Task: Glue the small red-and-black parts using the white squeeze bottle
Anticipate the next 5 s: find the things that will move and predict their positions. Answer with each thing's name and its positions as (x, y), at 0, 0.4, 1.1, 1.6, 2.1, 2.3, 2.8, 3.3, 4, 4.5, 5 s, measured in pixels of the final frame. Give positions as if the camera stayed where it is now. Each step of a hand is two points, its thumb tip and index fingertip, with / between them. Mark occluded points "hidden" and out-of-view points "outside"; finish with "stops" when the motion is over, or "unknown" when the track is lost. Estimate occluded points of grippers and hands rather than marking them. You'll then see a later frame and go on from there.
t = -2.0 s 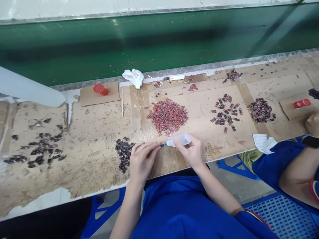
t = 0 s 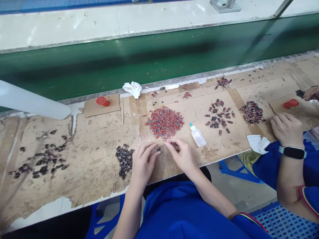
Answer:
small white squeeze bottle with teal tip: (198, 136) (198, 136) (198, 136) (198, 136) (197, 136) (197, 135) (192, 143) (180, 145) stops
small black plastic part: (159, 149) (160, 149) (162, 150) (171, 148) hidden hidden hidden hidden hidden hidden hidden
small red patterned piece: (164, 141) (162, 147) (163, 149) (172, 147) hidden hidden hidden hidden hidden hidden hidden
left hand: (158, 150)/(159, 145) (156, 151)/(159, 150) (161, 154)/(160, 151) (171, 152)/(170, 147) (124, 146)/(131, 145) (124, 145)/(135, 143) (161, 153)/(162, 151) (160, 153)/(159, 151) stops
right hand: (166, 144)/(164, 145) (161, 149)/(163, 151) (162, 151)/(162, 150) (174, 150)/(168, 148) (199, 132)/(206, 127) (192, 137)/(197, 134) (188, 144)/(188, 144) (175, 146)/(179, 148) stops

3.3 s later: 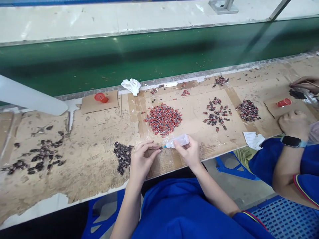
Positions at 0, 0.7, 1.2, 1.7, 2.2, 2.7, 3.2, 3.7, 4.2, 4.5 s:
small white squeeze bottle with teal tip: (178, 141) (179, 141) (178, 141) (178, 140) (195, 133) (199, 138) stops
small black plastic part: (161, 148) (161, 148) (161, 148) (161, 148) (161, 148) (151, 145) (152, 141) (155, 143) (160, 145) (193, 126)
small red patterned piece: hidden hidden hidden hidden hidden hidden (156, 136) (156, 141) (161, 145) (194, 126)
left hand: (159, 149)/(157, 148) (159, 149)/(157, 147) (159, 148)/(157, 147) (159, 148)/(157, 148) (158, 148)/(159, 149) (150, 148)/(150, 146) (150, 145)/(150, 141) (153, 148)/(153, 144) (160, 148)/(159, 145) (151, 145)/(146, 131)
right hand: (173, 142)/(177, 144) (175, 140)/(177, 144) (174, 141)/(176, 143) (174, 141)/(177, 144) (193, 133)/(200, 126) (161, 137)/(160, 136) (157, 136)/(157, 138) (156, 144)/(158, 146) (160, 148)/(160, 145) (196, 128)/(194, 126)

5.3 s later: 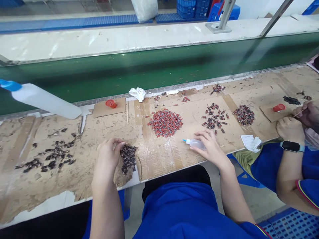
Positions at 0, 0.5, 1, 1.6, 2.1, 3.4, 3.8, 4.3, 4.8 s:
small white squeeze bottle with teal tip: (196, 144) (184, 137) (178, 141) (175, 140) (175, 141) (193, 137) stops
left hand: (123, 142)/(122, 144) (161, 149)/(158, 143) (157, 149)/(157, 143) (158, 149)/(157, 145) (157, 149)/(157, 145) (158, 142)/(162, 142) (156, 147)/(160, 145) (158, 147)/(160, 146) (161, 147)/(162, 147)
right hand: (190, 147)/(193, 141) (182, 138)/(182, 137) (172, 141)/(173, 143) (170, 142)/(170, 143) (171, 142)/(170, 144) (160, 143)/(161, 140) (164, 142)/(163, 142) (163, 143)/(161, 144) (163, 145)/(163, 144)

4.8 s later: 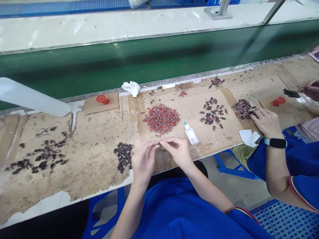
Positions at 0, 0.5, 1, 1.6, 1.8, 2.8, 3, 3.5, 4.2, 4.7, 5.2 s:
small white squeeze bottle with teal tip: (191, 134) (191, 134) (191, 134) (191, 134) (191, 134) (184, 138) (179, 138) (174, 140) (173, 139) (173, 140) (196, 133)
small black plastic part: (159, 143) (162, 143) (164, 144) (197, 123) (196, 122) (192, 116) stops
small red patterned piece: (160, 142) (163, 142) (165, 143) (197, 123) (196, 122) (192, 116) stops
left hand: (157, 145)/(159, 144) (161, 147)/(161, 144) (163, 146)/(162, 144) (142, 143)/(141, 137) (128, 143)/(132, 144) (151, 148)/(155, 145) (146, 147)/(153, 145) (154, 146)/(154, 144) stops
right hand: (159, 143)/(159, 141) (161, 143)/(162, 142) (166, 145)/(163, 142) (197, 125)/(195, 123) (199, 124)/(201, 121) (178, 139)/(178, 138) (174, 139)/(173, 141) (169, 140)/(170, 144) (168, 140)/(169, 142) (167, 140)/(169, 144) (191, 133)/(195, 129)

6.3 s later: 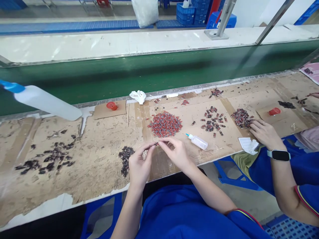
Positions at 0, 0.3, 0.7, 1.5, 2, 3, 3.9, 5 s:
small white squeeze bottle with teal tip: (198, 141) (198, 141) (198, 141) (196, 141) (197, 141) (175, 145) (176, 145) (191, 140)
left hand: (154, 147)/(155, 145) (157, 147)/(157, 146) (159, 147)/(158, 146) (124, 146)/(126, 147) (132, 143)/(139, 142) (159, 154)/(158, 153) (159, 153)/(158, 154) (159, 148)/(160, 148)
right hand: (159, 143)/(156, 143) (159, 144)/(157, 146) (161, 146)/(159, 145) (190, 144)/(193, 138) (197, 140)/(194, 136) (171, 146)/(173, 148) (173, 144)/(174, 147) (162, 145)/(161, 147)

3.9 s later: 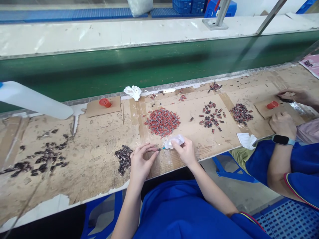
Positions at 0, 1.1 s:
small white squeeze bottle with teal tip: (174, 143) (190, 137)
right hand: (171, 142)/(172, 144) (160, 143)/(159, 145)

